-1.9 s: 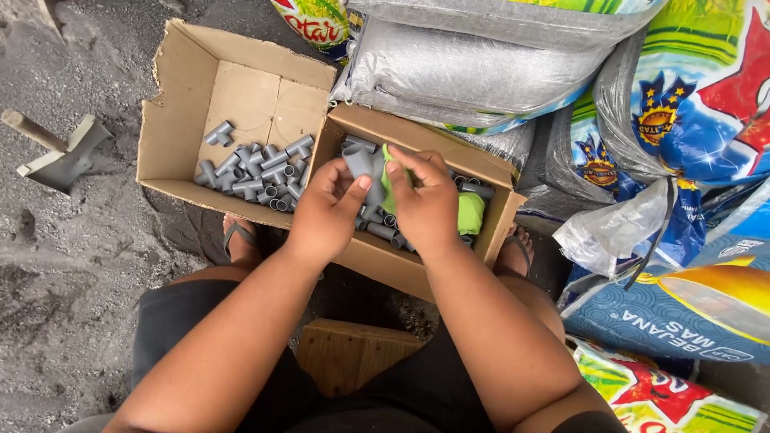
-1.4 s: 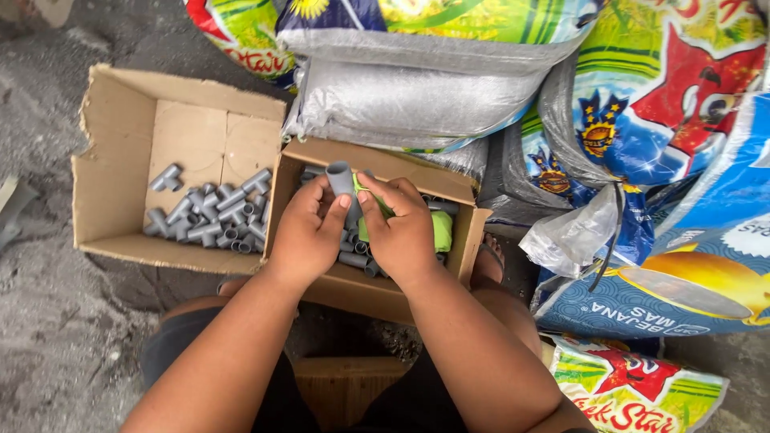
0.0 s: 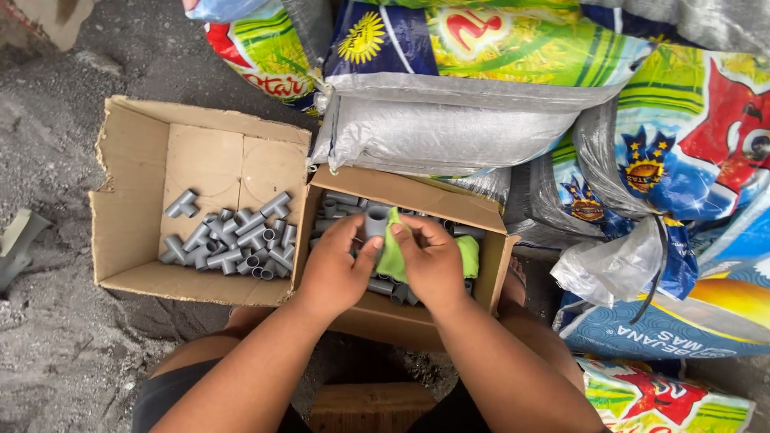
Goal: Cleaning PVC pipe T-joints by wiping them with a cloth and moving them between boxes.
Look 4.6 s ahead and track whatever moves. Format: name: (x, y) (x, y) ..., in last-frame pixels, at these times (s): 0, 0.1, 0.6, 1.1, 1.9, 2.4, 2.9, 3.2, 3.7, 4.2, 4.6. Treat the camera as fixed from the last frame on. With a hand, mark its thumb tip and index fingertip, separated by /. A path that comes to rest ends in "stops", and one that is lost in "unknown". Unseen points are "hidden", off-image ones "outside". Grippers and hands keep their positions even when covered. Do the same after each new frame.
green cloth: (399, 253) (457, 252) (441, 263) (440, 265) (457, 255) stops
grey PVC T-joint: (375, 225) (381, 230) (360, 220) (359, 215) (374, 220) (370, 231) (369, 229) (377, 233) (373, 227) (369, 221) (365, 215)
left hand: (378, 234)/(375, 220) (384, 240)/(375, 220) (366, 226)/(363, 216) (355, 223)/(360, 221) (377, 238)/(356, 217) (377, 248)/(354, 231) (378, 244)/(358, 228) (386, 250)/(366, 233) (378, 237)/(366, 213) (359, 230)/(346, 198) (360, 226)/(351, 195)
right hand: (398, 229)/(397, 217) (403, 229)/(400, 219) (372, 262)/(373, 223) (363, 258)/(370, 217) (387, 243)/(389, 223) (386, 254)/(388, 228) (380, 252)/(385, 228) (390, 246)/(385, 224) (404, 225)/(387, 209) (390, 234)/(384, 226) (380, 241)/(378, 226)

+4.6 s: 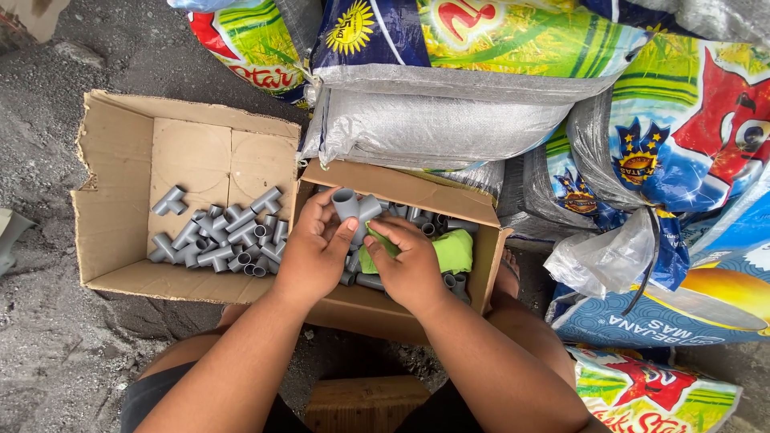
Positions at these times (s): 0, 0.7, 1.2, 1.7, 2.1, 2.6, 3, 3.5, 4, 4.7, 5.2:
grey PVC T-joint: (356, 212) (373, 231) (360, 221) (358, 218) (361, 219) (382, 226) (394, 223) (399, 223) (387, 236) (376, 246) (378, 226)
left hand: (351, 223)/(341, 192) (376, 245)/(374, 211) (367, 232)/(357, 205) (359, 231)/(354, 198) (369, 229)/(351, 226) (364, 230)/(362, 231) (372, 244)/(374, 245) (383, 247)/(387, 239) (383, 250)/(373, 230) (382, 246)/(375, 223) (378, 248)/(369, 209)
right hand: (371, 238)/(370, 222) (393, 222)/(382, 207) (380, 247)/(393, 193) (375, 240)/(373, 204) (360, 249)/(372, 202) (372, 242)/(372, 212) (387, 214)/(380, 216) (392, 213)/(384, 216) (380, 225)/(375, 219) (391, 212)/(369, 216) (385, 218)/(381, 222)

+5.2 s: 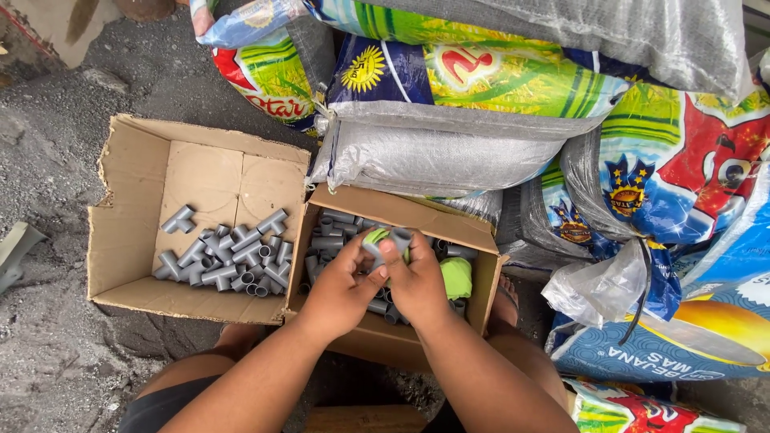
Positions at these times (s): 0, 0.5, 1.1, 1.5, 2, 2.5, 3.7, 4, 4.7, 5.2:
green cloth: (454, 275) (405, 236) (443, 273) (433, 278) (432, 277) (425, 278) (389, 249) (385, 248) (399, 257) (447, 269)
grey PVC T-joint: (383, 247) (351, 234) (364, 245) (366, 237) (360, 229) (362, 222) (363, 242) (360, 244) (375, 245) (375, 240)
left hand: (382, 268)/(374, 231) (358, 254)/(338, 233) (374, 259)/(360, 245) (356, 240)/(360, 245) (353, 233)/(360, 235) (350, 237)/(358, 226) (338, 228)/(360, 270) (342, 227)/(361, 271) (374, 259)/(364, 233) (357, 237)/(359, 251)
right hand: (390, 239)/(386, 243) (425, 231)/(420, 218) (384, 258)/(383, 227) (376, 276)/(371, 240) (382, 259)/(379, 223) (365, 275)/(363, 241) (384, 253)/(384, 227) (385, 260)/(398, 227) (404, 237)/(400, 228) (382, 257)/(375, 223)

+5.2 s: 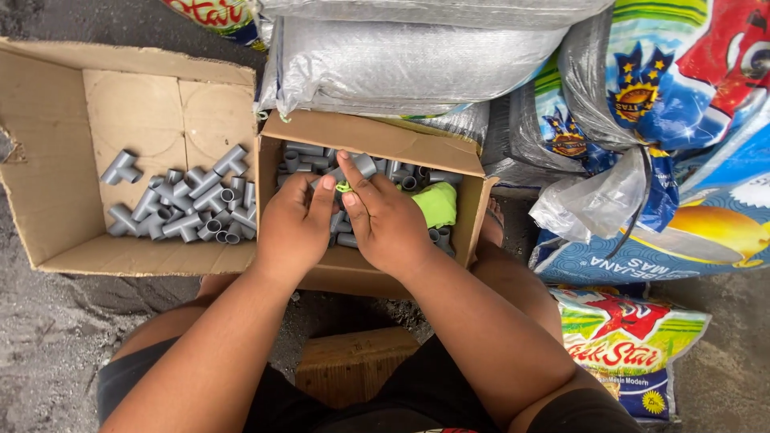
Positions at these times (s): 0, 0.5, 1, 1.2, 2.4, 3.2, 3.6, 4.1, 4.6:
grey PVC T-joint: (345, 176) (346, 174) (341, 171) (346, 173) (339, 166) (340, 165) (342, 165) (336, 162) (340, 167)
left hand: (322, 175)/(328, 190) (321, 177)/(329, 188) (320, 179)/(329, 186) (321, 179)/(335, 191) (333, 186)/(339, 190) (339, 183)/(342, 180) (339, 182)/(339, 178) (332, 181)/(330, 170) (336, 189)/(329, 174)
right hand: (355, 196)/(342, 156) (351, 191)/(338, 164) (356, 181)/(356, 172) (339, 197)/(336, 184) (348, 193)/(352, 188) (353, 186)/(353, 179) (359, 192)/(356, 182) (352, 183)/(350, 176) (353, 175)/(346, 164)

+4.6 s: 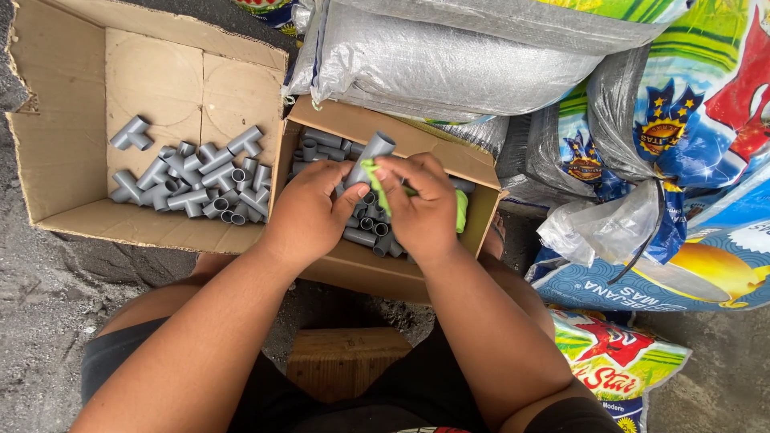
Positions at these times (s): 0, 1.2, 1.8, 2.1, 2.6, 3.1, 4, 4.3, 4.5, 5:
green cloth: (456, 210) (452, 210) (396, 199) (389, 207) (462, 209) (456, 211) (443, 233) (434, 249) (424, 259) (387, 273)
grey PVC T-joint: (369, 161) (363, 163) (366, 173) (364, 171) (365, 173) (354, 183) (372, 197) (370, 209) (375, 210) (327, 191)
left hand: (364, 183)/(356, 166) (359, 189)/(354, 171) (368, 195)/(370, 181) (369, 196)/(372, 182) (371, 196)/(374, 182) (364, 196)/(343, 179) (349, 224)/(353, 215) (341, 232)/(361, 240) (341, 244)/(357, 241) (295, 231)/(301, 223)
right hand: (384, 171)/(380, 159) (363, 181)/(363, 171) (404, 172)/(405, 151) (392, 180)/(387, 167) (395, 180)/(388, 167) (384, 191)/(372, 172) (389, 233)/(393, 218) (390, 241)/(375, 230) (395, 253)/(384, 232) (399, 242)/(386, 256)

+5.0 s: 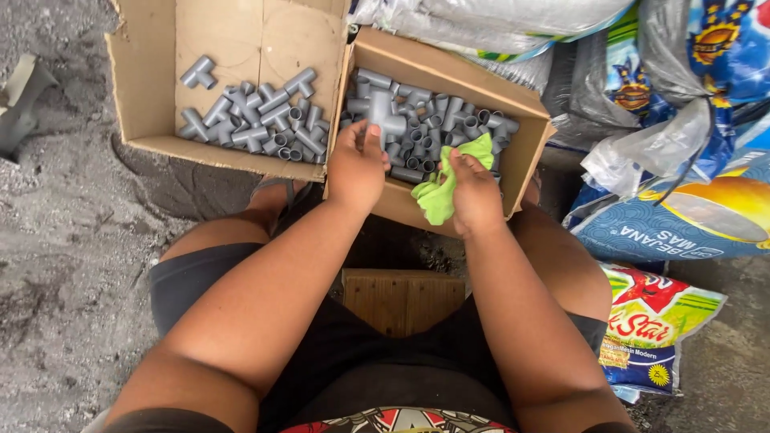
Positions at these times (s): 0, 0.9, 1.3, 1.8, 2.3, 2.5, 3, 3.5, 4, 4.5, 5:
green cloth: (448, 180) (560, 126) (600, 91) (559, 79) (529, 69) (509, 70) (535, 93) (466, 69) (472, 84) (470, 84) (476, 83)
grey PVC T-joint: (384, 118) (268, 119) stops
grey PVC T-joint: hidden hidden hidden hidden (456, 85) (458, 91) (434, 58) (439, 57) (441, 62) (445, 62) (449, 62)
left hand: (372, 128)/(372, 130) (390, 131)/(386, 131) (427, 158)/(424, 135) (434, 155)/(420, 139) (453, 91)/(435, 83) (456, 90)/(444, 82) (432, 51)/(424, 33) (432, 60)/(422, 37) (434, 67)/(427, 42) (435, 79)/(436, 47) (444, 80)/(443, 46)
right hand: (460, 149)/(447, 164) (612, 98)/(627, 74) (640, 59)/(653, 30) (582, 61)/(544, 68) (526, 72)/(530, 63) (509, 70)/(513, 68) (465, 65)/(466, 43) (459, 81)/(460, 48) (465, 77)/(466, 52) (465, 80)/(471, 50) (467, 80)/(473, 52)

